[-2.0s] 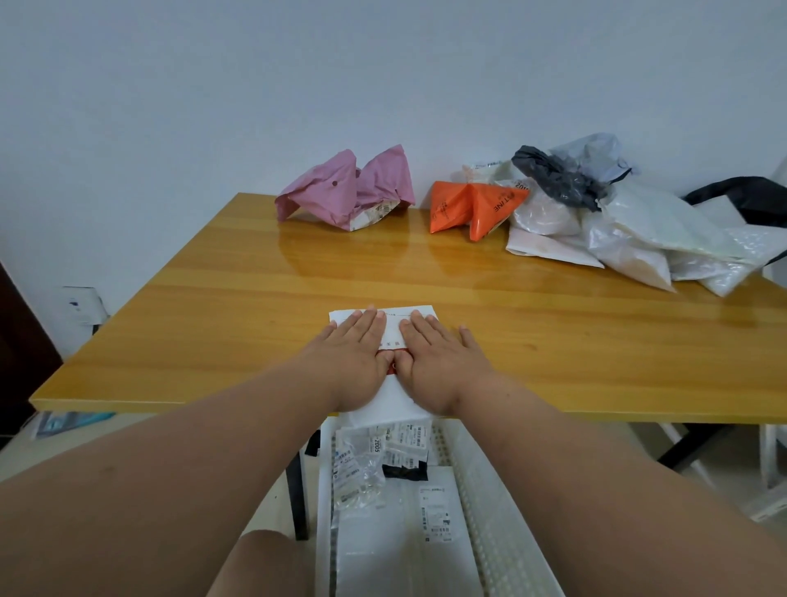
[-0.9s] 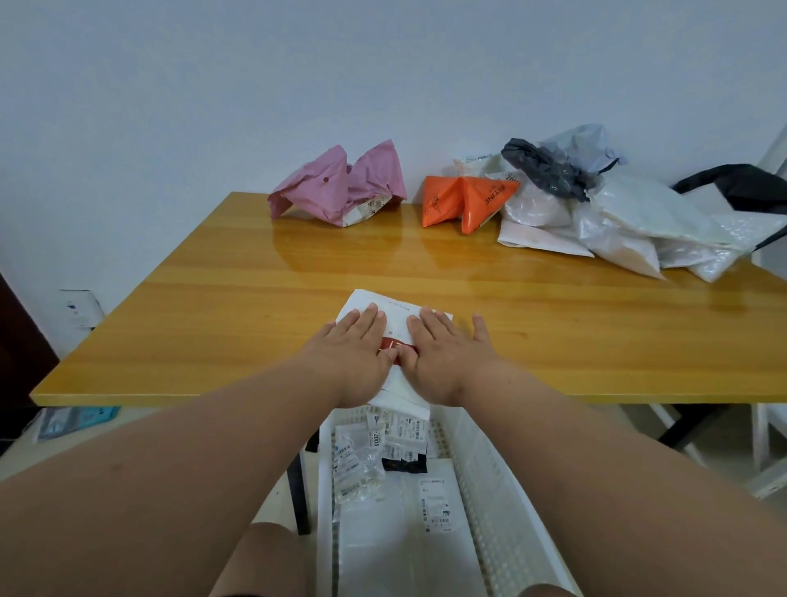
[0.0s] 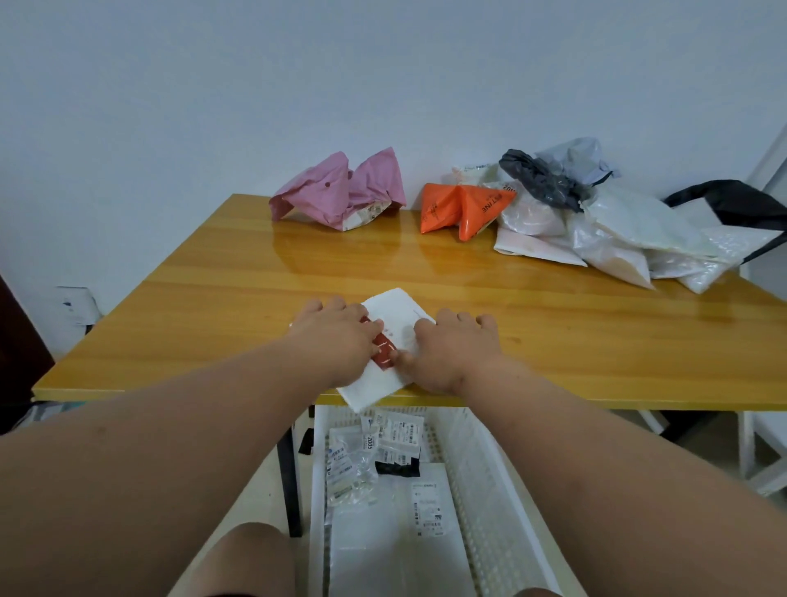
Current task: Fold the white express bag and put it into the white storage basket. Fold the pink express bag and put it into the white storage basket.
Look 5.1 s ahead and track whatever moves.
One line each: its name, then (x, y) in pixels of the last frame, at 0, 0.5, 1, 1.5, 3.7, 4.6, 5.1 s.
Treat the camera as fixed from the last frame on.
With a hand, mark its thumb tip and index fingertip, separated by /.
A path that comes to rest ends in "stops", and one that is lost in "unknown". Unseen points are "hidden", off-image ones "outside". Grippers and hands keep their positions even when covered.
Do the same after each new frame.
small white express bag with red logo: (379, 346) (380, 342) (386, 346) (398, 367) hidden (404, 443) (404, 443)
left hand: (373, 341)/(380, 316) (389, 345)/(381, 313) (388, 351)/(389, 323) (374, 398)/(399, 346) (378, 442)/(357, 435) (406, 461)/(392, 470) (338, 271)/(333, 260)
right hand: (395, 344)/(423, 338) (395, 343)/(397, 311) (401, 342)/(410, 329) (437, 355)/(456, 352) (438, 430)/(440, 437) (427, 428)/(424, 435) (398, 295)/(388, 300)

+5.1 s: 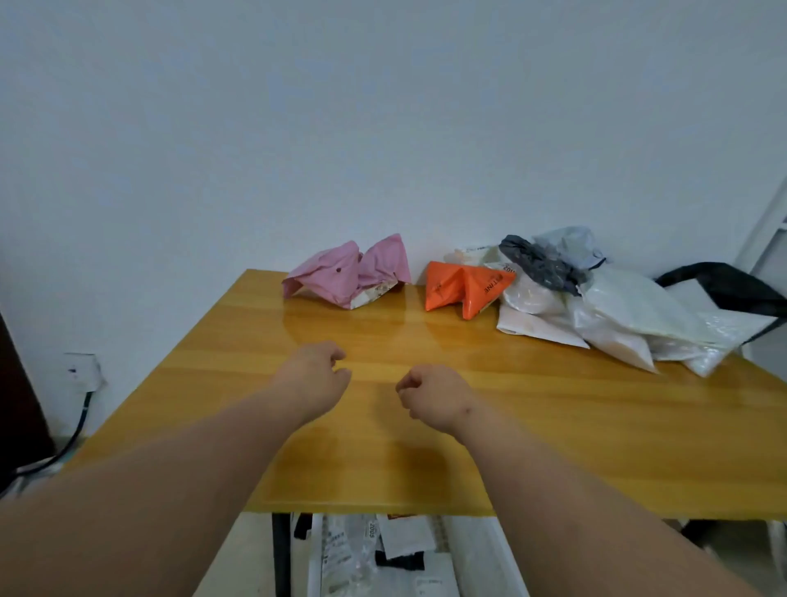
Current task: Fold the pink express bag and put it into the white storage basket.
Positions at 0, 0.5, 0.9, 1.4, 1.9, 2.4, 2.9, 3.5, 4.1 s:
pink express bag: (349, 272) (351, 269) (351, 271) (370, 321) (366, 343) (394, 383) (404, 408) (405, 426) (413, 440)
left hand: (348, 365)/(343, 352) (314, 289)/(302, 264) (347, 295)/(320, 261) (330, 314)/(329, 329) (307, 291)/(303, 323) (299, 271)/(292, 307) (319, 290)/(299, 267) (404, 470)/(384, 372) (366, 490)/(383, 386)
right hand: (406, 390)/(396, 392) (346, 290)/(351, 274) (355, 292)/(357, 267) (381, 320)/(378, 289) (425, 337)/(435, 348) (483, 315)/(496, 332) (488, 352)/(489, 364) (451, 436)/(459, 429) (486, 373)/(492, 369)

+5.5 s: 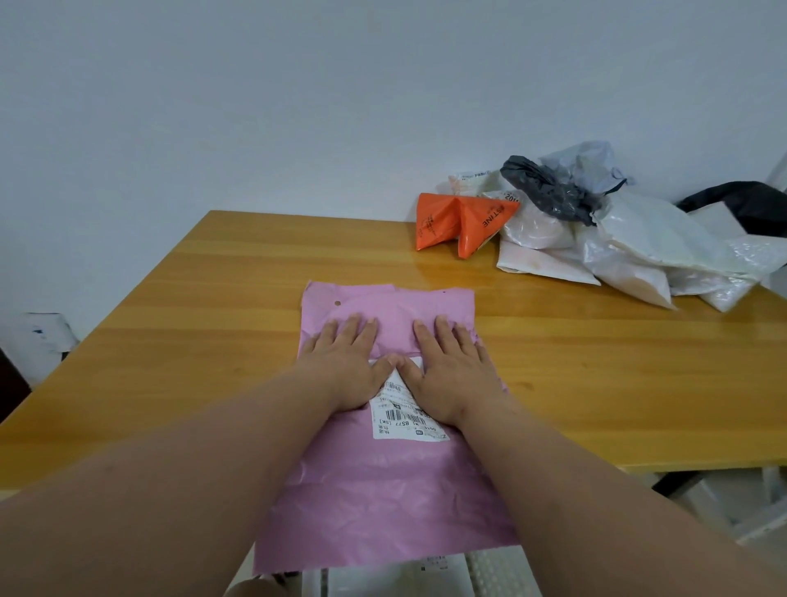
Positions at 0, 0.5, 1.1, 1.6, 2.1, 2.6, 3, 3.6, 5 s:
pink express bag: (391, 421) (390, 424) (396, 427) (395, 424) (396, 420) (395, 426) (395, 429) (407, 387) (379, 397)
left hand: (393, 354)/(373, 314) (395, 355)/(371, 320) (397, 339)/(385, 306) (397, 340)/(385, 308) (394, 339)/(377, 301) (385, 371)/(373, 335) (385, 378)/(374, 337) (389, 357)/(375, 323) (362, 357)/(348, 338)
right hand: (399, 356)/(418, 318) (398, 357)/(416, 327) (399, 339)/(408, 309) (401, 339)/(409, 313) (403, 331)/(406, 319) (393, 382)/(414, 341) (396, 386)/(414, 344) (405, 348)/(428, 320) (435, 369)/(436, 371)

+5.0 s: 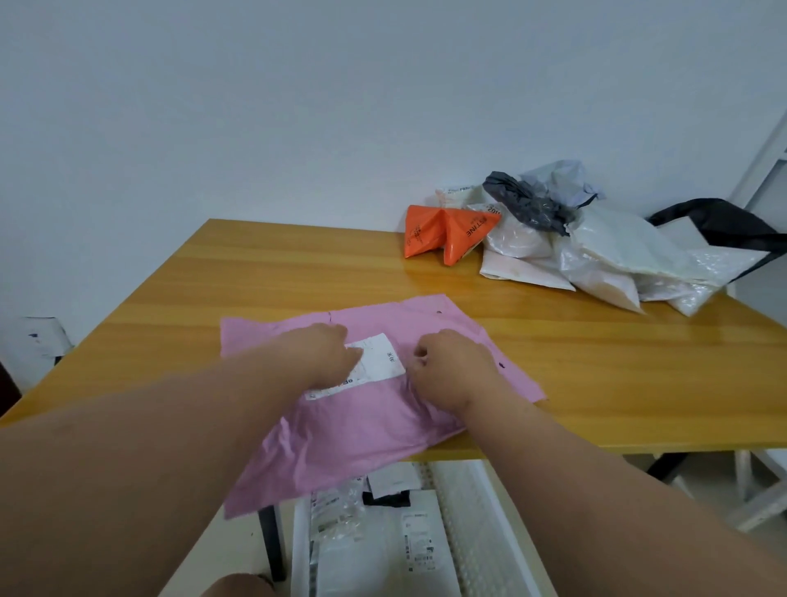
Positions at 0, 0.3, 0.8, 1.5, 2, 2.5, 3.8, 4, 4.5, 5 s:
pink express bag: (366, 388) (371, 380) (365, 370) (368, 377) (366, 378) (367, 387) (368, 378) stops
left hand: (351, 351)/(338, 335) (388, 366)/(356, 329) (390, 381)/(364, 327) (369, 350)/(350, 313) (372, 349)/(346, 314) (364, 335)/(342, 300) (384, 391)/(354, 338) (386, 394)/(354, 339) stops
right hand: (418, 361)/(419, 363) (408, 370)/(422, 338) (407, 376)/(426, 342) (380, 354)/(395, 320) (377, 352)/(395, 325) (383, 342)/(397, 311) (380, 420)/(406, 348) stops

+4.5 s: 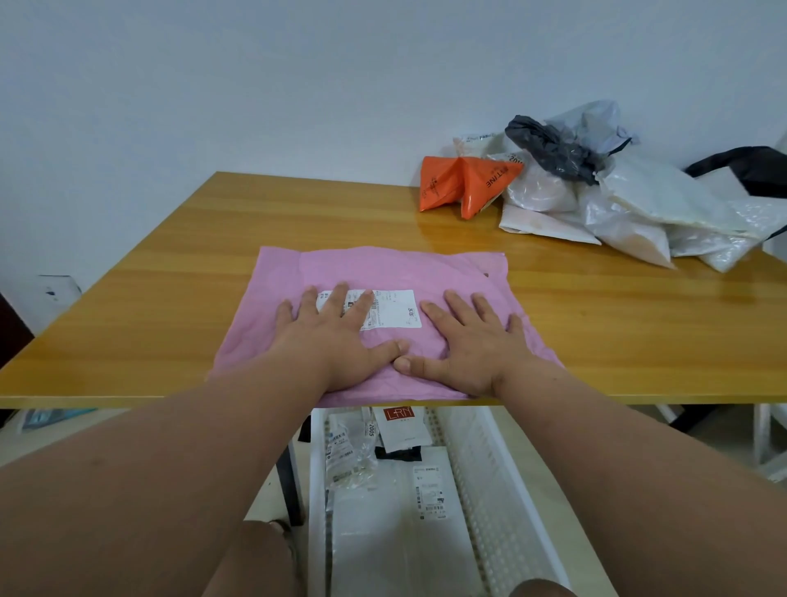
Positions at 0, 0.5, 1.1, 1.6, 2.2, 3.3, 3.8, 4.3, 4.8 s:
pink express bag: (385, 326) (385, 327) (384, 328) (382, 335) (384, 337) (385, 330) (385, 336) (392, 381) (405, 422)
left hand: (404, 341)/(369, 288) (407, 342)/(369, 288) (402, 330)/(368, 293) (392, 305)/(362, 256) (392, 303)/(361, 264) (394, 349)/(358, 295) (385, 355)/(355, 303) (330, 347)/(290, 317) (296, 375)/(318, 358)
right hand: (401, 361)/(425, 299) (401, 363)/(423, 299) (397, 340)/(422, 302) (399, 307)/(419, 265) (399, 303)/(418, 271) (402, 370)/(425, 307) (421, 335)/(426, 315) (482, 353)/(501, 352) (517, 396)/(508, 370)

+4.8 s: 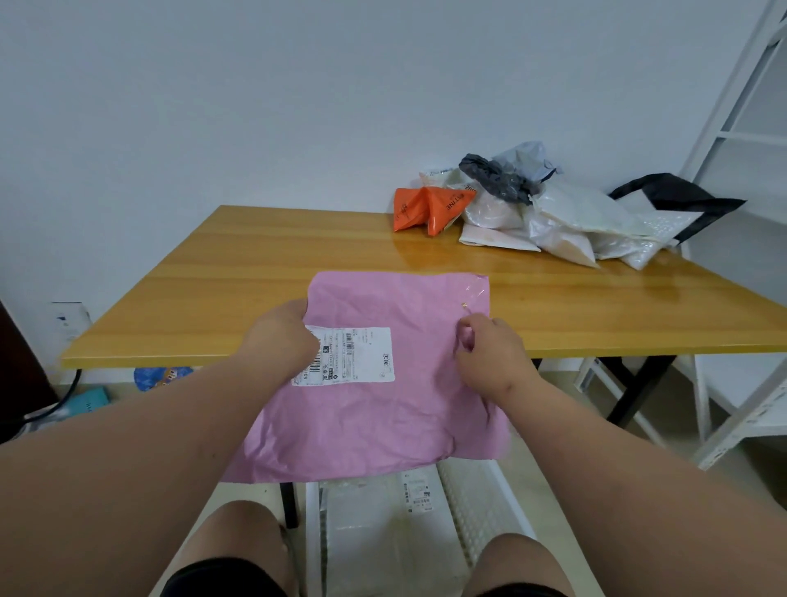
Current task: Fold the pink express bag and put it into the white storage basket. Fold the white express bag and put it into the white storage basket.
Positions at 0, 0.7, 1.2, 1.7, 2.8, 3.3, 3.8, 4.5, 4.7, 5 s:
pink express bag: (381, 375) (393, 533) (410, 482) (403, 483) (393, 461) stops
large white express bag: (590, 209) (590, 209) (590, 209) (590, 209) (590, 209) (590, 209) (590, 209) (586, 202) (579, 187) (559, 225)
left hand: (299, 338)/(314, 327) (331, 490)/(326, 473) (355, 475)/(359, 439) (364, 484)/(353, 463) (425, 373)/(412, 387) (441, 260)/(436, 254) (469, 240)/(465, 234) (461, 234)/(455, 225) (454, 224)/(447, 218) (436, 193)/(436, 222)
right hand: (463, 349)/(457, 334) (489, 449)/(491, 466) (472, 422)/(480, 418) (448, 448)/(452, 445) (442, 382)/(443, 391) (469, 266)/(463, 273) (540, 242)/(533, 228) (562, 219)/(585, 189) (564, 196)/(591, 160) (492, 191)/(508, 146)

